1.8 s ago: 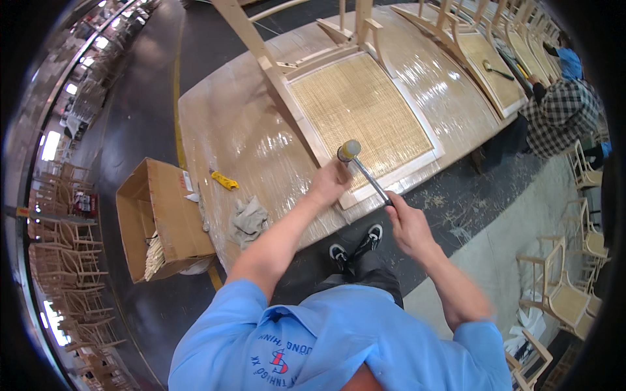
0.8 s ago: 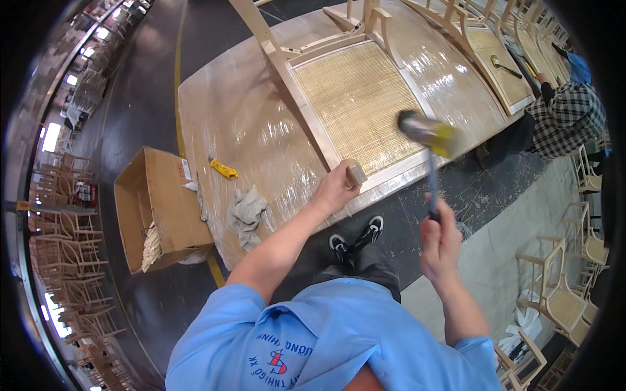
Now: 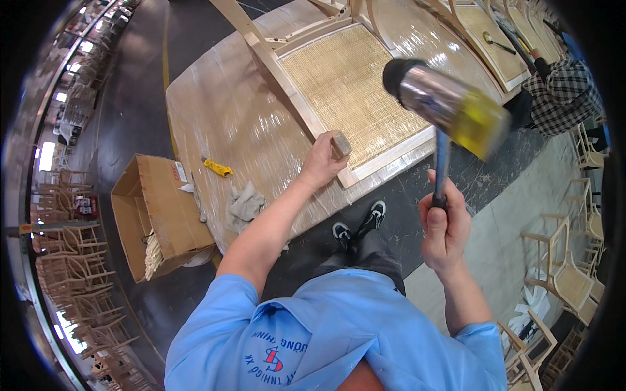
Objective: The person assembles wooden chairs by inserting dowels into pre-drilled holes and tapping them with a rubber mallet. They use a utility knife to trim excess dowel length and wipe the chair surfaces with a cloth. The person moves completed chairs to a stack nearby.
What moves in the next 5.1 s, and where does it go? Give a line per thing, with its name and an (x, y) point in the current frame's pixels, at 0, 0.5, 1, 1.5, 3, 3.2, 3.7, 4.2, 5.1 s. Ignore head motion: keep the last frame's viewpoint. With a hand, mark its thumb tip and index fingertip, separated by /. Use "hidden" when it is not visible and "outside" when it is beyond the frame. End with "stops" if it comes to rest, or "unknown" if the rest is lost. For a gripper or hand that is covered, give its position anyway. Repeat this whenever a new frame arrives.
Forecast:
rubber mallet with black handle: (442, 137) (431, 170) (381, 177) (370, 173) (298, 160) stops
small wooden block: (339, 145) (350, 153) (354, 160) (317, 166) (264, 175) stops
left hand: (348, 156)/(338, 132) (356, 166)/(346, 141) (358, 175)/(351, 150) (338, 173)/(321, 156) (278, 145)/(281, 141) (320, 119)/(321, 116) (427, 99)/(424, 94) (415, 94)/(410, 92) (423, 106)/(419, 104)
right hand: (427, 206)/(428, 177) (407, 208)/(407, 185) (407, 216)/(405, 198) (388, 219)/(389, 197) (422, 184)/(420, 179) (440, 166)/(436, 162) (490, 101)/(489, 100) (495, 85)/(494, 85) (489, 105)/(489, 107)

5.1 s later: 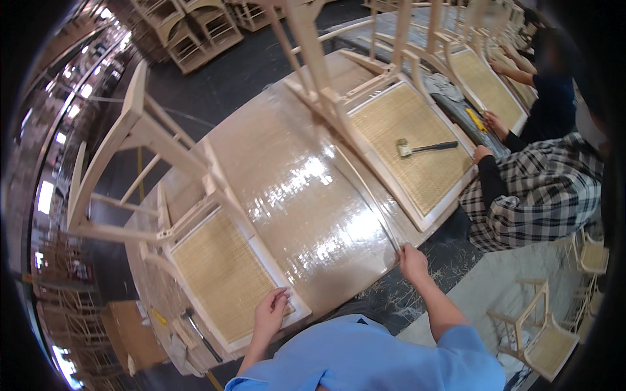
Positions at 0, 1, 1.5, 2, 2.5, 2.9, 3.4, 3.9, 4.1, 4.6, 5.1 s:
yellow utility knife: (159, 317) (159, 317) (159, 317) (159, 317) (159, 317) (159, 317) (159, 317) (159, 317) (159, 309) (206, 315) (298, 347)
thin rattan spline strip: (370, 196) (255, 327) (262, 297) (247, 261) (258, 254) (260, 255) (200, 327) (186, 366) (193, 384) (182, 329) (286, 290)
left hand: (284, 297)/(285, 289) (227, 278)/(237, 282) (216, 269)/(207, 252) (267, 286)/(279, 289) (272, 278)/(284, 281) (273, 278)/(284, 281) (217, 322)/(221, 313) (198, 379)/(193, 373) outside/(204, 390) (185, 345)/(189, 335) (299, 302)/(303, 299)
right hand: (399, 251)/(402, 251) (321, 363)/(309, 354) (308, 348)/(303, 340) (314, 319)/(319, 311) (301, 318)/(308, 307) (295, 318)/(300, 307) (255, 328)/(254, 324) (176, 329)/(177, 322) (165, 312)/(165, 307) (215, 325)/(214, 307) (295, 349)/(308, 339)

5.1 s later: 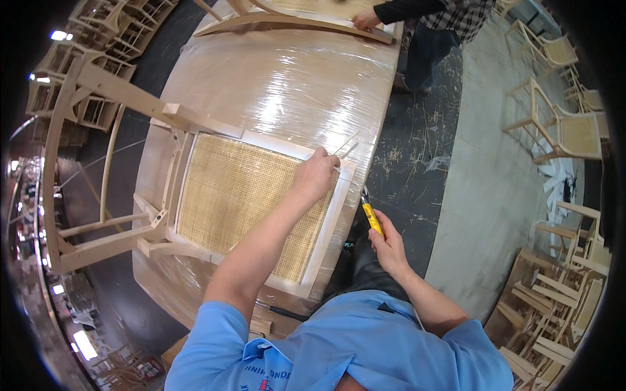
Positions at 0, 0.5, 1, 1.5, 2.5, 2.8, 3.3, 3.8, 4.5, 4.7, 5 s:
yellow utility knife: (372, 217) (360, 214) (323, 208) (314, 197) (312, 187) (317, 179) (305, 190) (277, 260) (268, 331) (262, 331) (239, 328)
thin rattan spline strip: (313, 172) (295, 173) (296, 169) (295, 169) (291, 163) (288, 161) (274, 151) (196, 306) (259, 349) (258, 351) (245, 366)
left hand: (334, 171)/(335, 167) (335, 170)/(335, 167) (336, 169)/(336, 165) (337, 168)/(338, 166) (340, 168)/(338, 168) (336, 167)/(336, 167) (329, 148)/(328, 147) (215, 307)/(212, 308) (266, 339)/(257, 340) (267, 342)/(262, 344) (254, 363)/(244, 361)
right hand: (370, 230)/(374, 211) (362, 215)/(352, 212) (316, 205)/(318, 207) (309, 193)/(310, 196) (299, 177)/(297, 182) (297, 164)/(293, 166) (296, 184)/(296, 189) (276, 275)/(282, 267) (273, 326)/(262, 324) (268, 332)/(269, 330) (243, 334)/(241, 327)

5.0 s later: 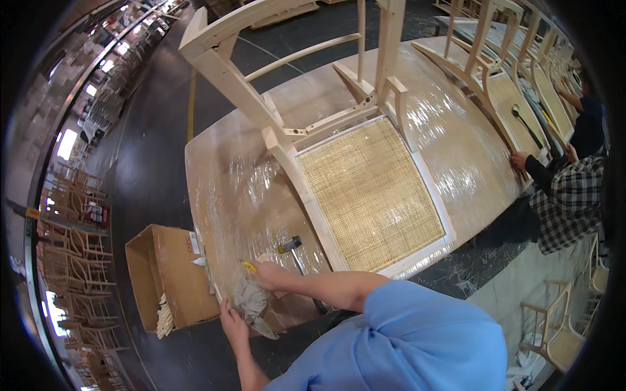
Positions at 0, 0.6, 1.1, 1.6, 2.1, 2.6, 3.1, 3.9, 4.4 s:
yellow utility knife: (251, 268) (256, 256) stops
thin rattan spline strip: (221, 301) (348, 232) (415, 172) (416, 174) (416, 175) (414, 174) (414, 173) stops
left hand: (232, 306)/(225, 297) (377, 240)/(392, 233) (427, 202)/(432, 207) (421, 203)/(430, 212) (426, 205)/(432, 212) (426, 207)/(431, 214) (418, 202)/(432, 217) (421, 208)/(434, 221) (424, 210)/(435, 219)
right hand: (252, 276)/(252, 269) (398, 250)/(394, 246) (443, 252)/(440, 249) (440, 245)/(442, 241) (437, 240)/(443, 240) (437, 236)/(444, 236) (437, 239)/(440, 232) (434, 234)/(443, 239) (449, 245)/(447, 242)

